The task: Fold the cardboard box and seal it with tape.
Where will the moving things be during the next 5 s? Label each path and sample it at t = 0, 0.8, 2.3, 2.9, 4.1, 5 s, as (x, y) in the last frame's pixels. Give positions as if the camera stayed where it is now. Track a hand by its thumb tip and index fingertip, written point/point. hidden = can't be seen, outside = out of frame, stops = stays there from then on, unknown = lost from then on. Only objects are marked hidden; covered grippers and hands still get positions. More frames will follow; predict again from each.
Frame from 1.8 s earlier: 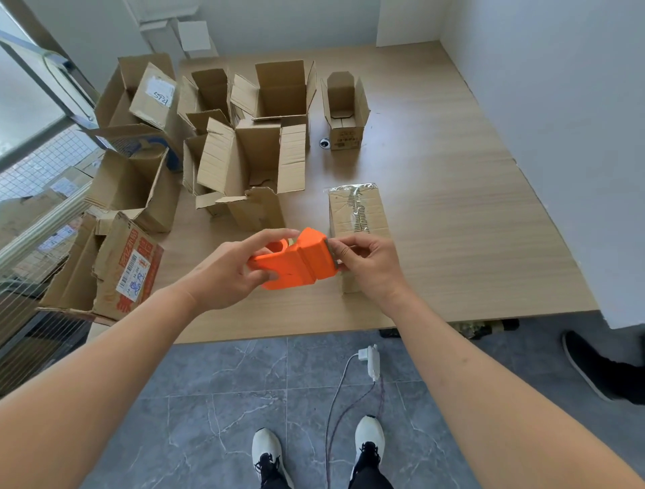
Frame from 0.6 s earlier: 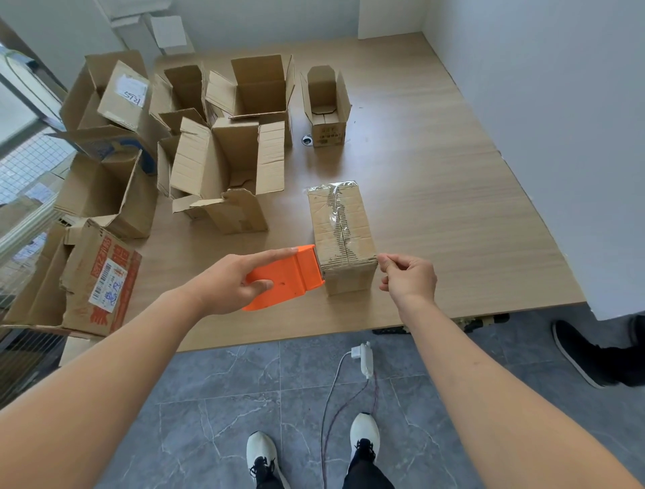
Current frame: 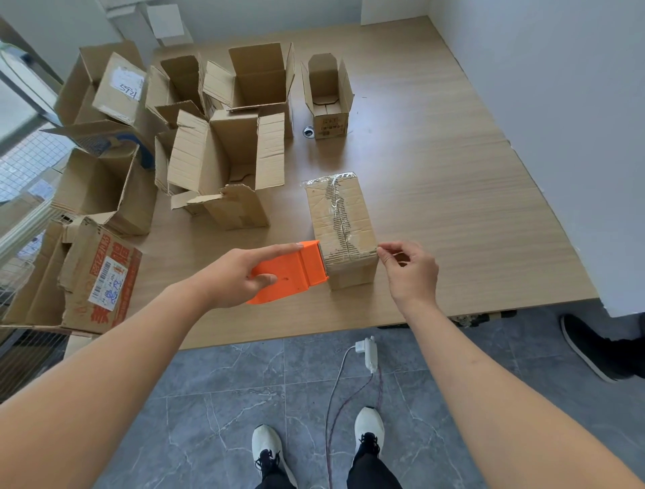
orange tape dispenser: (287, 272) (293, 269) (287, 275) (284, 284) (269, 258) (253, 252)
plain brown taped cardboard box: (342, 228) (341, 217) (331, 206) (328, 209) (324, 214) (333, 230)
left hand: (275, 273)/(298, 241) (283, 270)/(308, 240) (289, 256)/(306, 234) (292, 275)/(296, 250) (261, 265)/(272, 219) (247, 274)/(244, 233)
right hand: (379, 249)/(382, 244) (351, 260)/(348, 258) (319, 250)/(346, 224) (317, 252)/(344, 225) (323, 260)/(347, 229) (339, 259)/(348, 233)

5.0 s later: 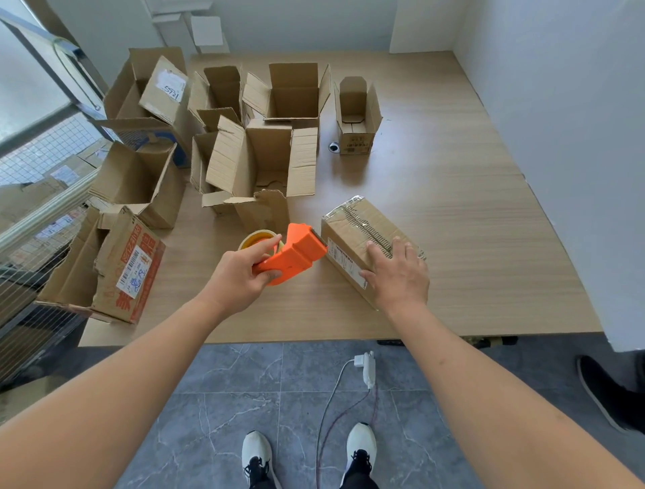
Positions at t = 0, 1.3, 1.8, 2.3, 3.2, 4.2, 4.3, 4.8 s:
orange tape dispenser: (284, 255) (295, 281) (275, 281) stops
plain brown taped cardboard box: (365, 242) (354, 244) (358, 242) (360, 241) (386, 236) (371, 219) (368, 220) (356, 224)
left hand: (275, 275)/(277, 236) (291, 279)/(289, 249) (341, 284)/(348, 264) (339, 283)/(350, 265) (338, 246)/(369, 230) (353, 259)/(363, 241) (353, 261)/(357, 237) (327, 259)/(337, 246)
right hand: (362, 270)/(373, 246) (353, 286)/(360, 255) (382, 276)/(381, 268) (385, 280)/(386, 271) (424, 235)/(434, 219) (373, 267)/(374, 259) (377, 262)/(380, 262) (376, 265)/(381, 261)

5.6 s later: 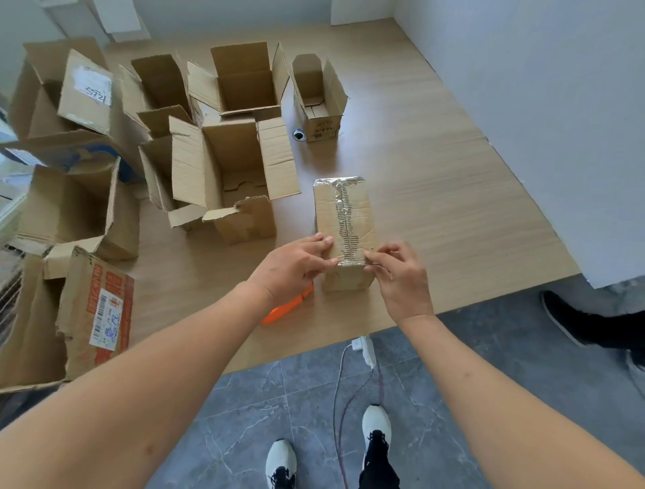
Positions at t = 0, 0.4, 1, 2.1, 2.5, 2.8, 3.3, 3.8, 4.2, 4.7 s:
plain brown taped cardboard box: (345, 229) (350, 225) (366, 224) (497, 176) (487, 158) (469, 128) (447, 104) (432, 91) (443, 81) (440, 87)
left hand: (317, 266)/(336, 262) (314, 263)/(342, 254) (313, 238)/(319, 209) (520, 186)/(506, 151) (509, 140)/(493, 119) (479, 106)/(463, 93) (452, 79)/(437, 71) (431, 84)/(420, 77) (432, 76)/(420, 70) (452, 86)/(431, 81)
right hand: (372, 266)/(367, 252) (352, 270)/(370, 243) (341, 263)/(380, 220) (562, 215)/(596, 153) (545, 176)/(566, 127) (512, 128)/(532, 89) (477, 92)/(493, 64) (448, 82)/(467, 60) (449, 77)/(459, 56) (475, 74)/(462, 72)

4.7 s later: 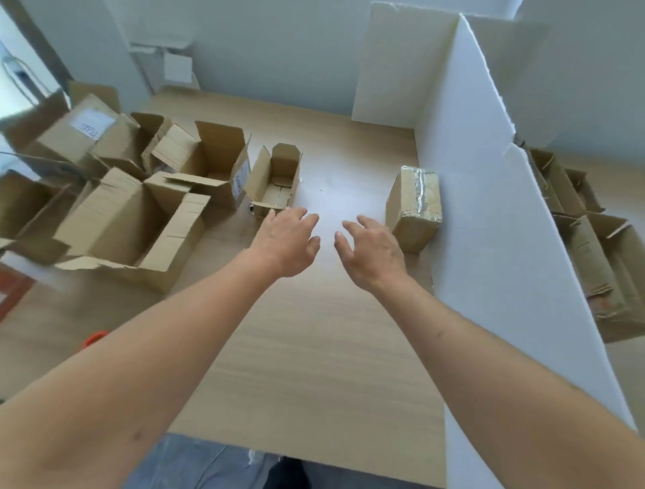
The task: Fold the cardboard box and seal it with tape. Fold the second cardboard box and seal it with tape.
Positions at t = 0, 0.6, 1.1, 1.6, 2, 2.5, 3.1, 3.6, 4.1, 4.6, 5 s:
cardboard box with red print and white label: (12, 287) (12, 287) (12, 287) (12, 287) (10, 292) (17, 310) (52, 307) (62, 306) (58, 314) (76, 319) (88, 320)
left hand: (317, 235)/(312, 220) (129, 351)/(126, 322) outside outside outside outside outside outside outside outside outside/(3, 301)
right hand: (341, 232)/(347, 222) (159, 354)/(182, 336) outside outside outside outside outside outside/(7, 291) outside/(1, 314) outside/(10, 315) (6, 341)/(29, 313)

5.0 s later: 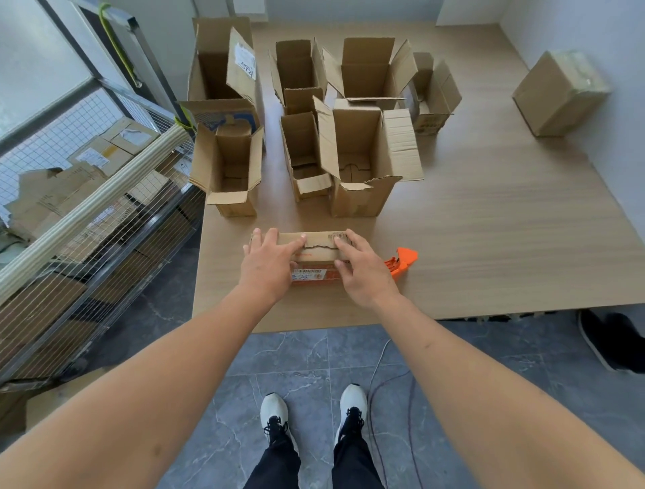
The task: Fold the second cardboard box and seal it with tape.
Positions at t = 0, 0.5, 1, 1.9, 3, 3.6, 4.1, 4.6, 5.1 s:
orange tape dispenser: (399, 263) (394, 268) (408, 271) (420, 248) (338, 234) (341, 231) (335, 225) (329, 229) (329, 232)
cardboard box with red print and white label: (314, 256) (324, 248) (333, 249) (329, 248) (327, 261) (329, 260) (333, 253) stops
left hand: (291, 260)/(303, 233) (307, 256)/(312, 227) (317, 252)/(321, 224) (311, 257)/(314, 227) (313, 257)/(310, 238) (319, 243)/(345, 200) (308, 237)/(332, 207) (298, 238)/(317, 207) (299, 241)/(315, 210)
right hand: (340, 260)/(337, 236) (392, 289)/(377, 269) (395, 279)/(387, 271) (409, 256)/(399, 245) (360, 253)/(367, 245) (369, 247)/(371, 251) (377, 239)/(378, 230) (367, 243)/(363, 227) (375, 236)/(367, 230)

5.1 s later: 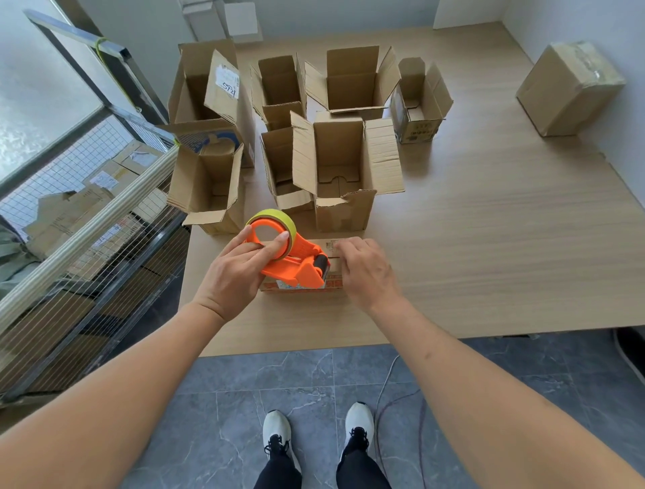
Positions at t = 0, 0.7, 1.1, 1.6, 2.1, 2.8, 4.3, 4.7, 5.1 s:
left hand: (265, 261)/(278, 229) (269, 265)/(270, 224) stops
right hand: (348, 254)/(341, 247) (315, 239)/(300, 231) (305, 234)/(291, 215) (298, 227)/(293, 212) (296, 220)/(295, 218) (294, 218)/(295, 216) (293, 215)/(293, 219) (294, 215)/(293, 221) (293, 217)/(292, 225)

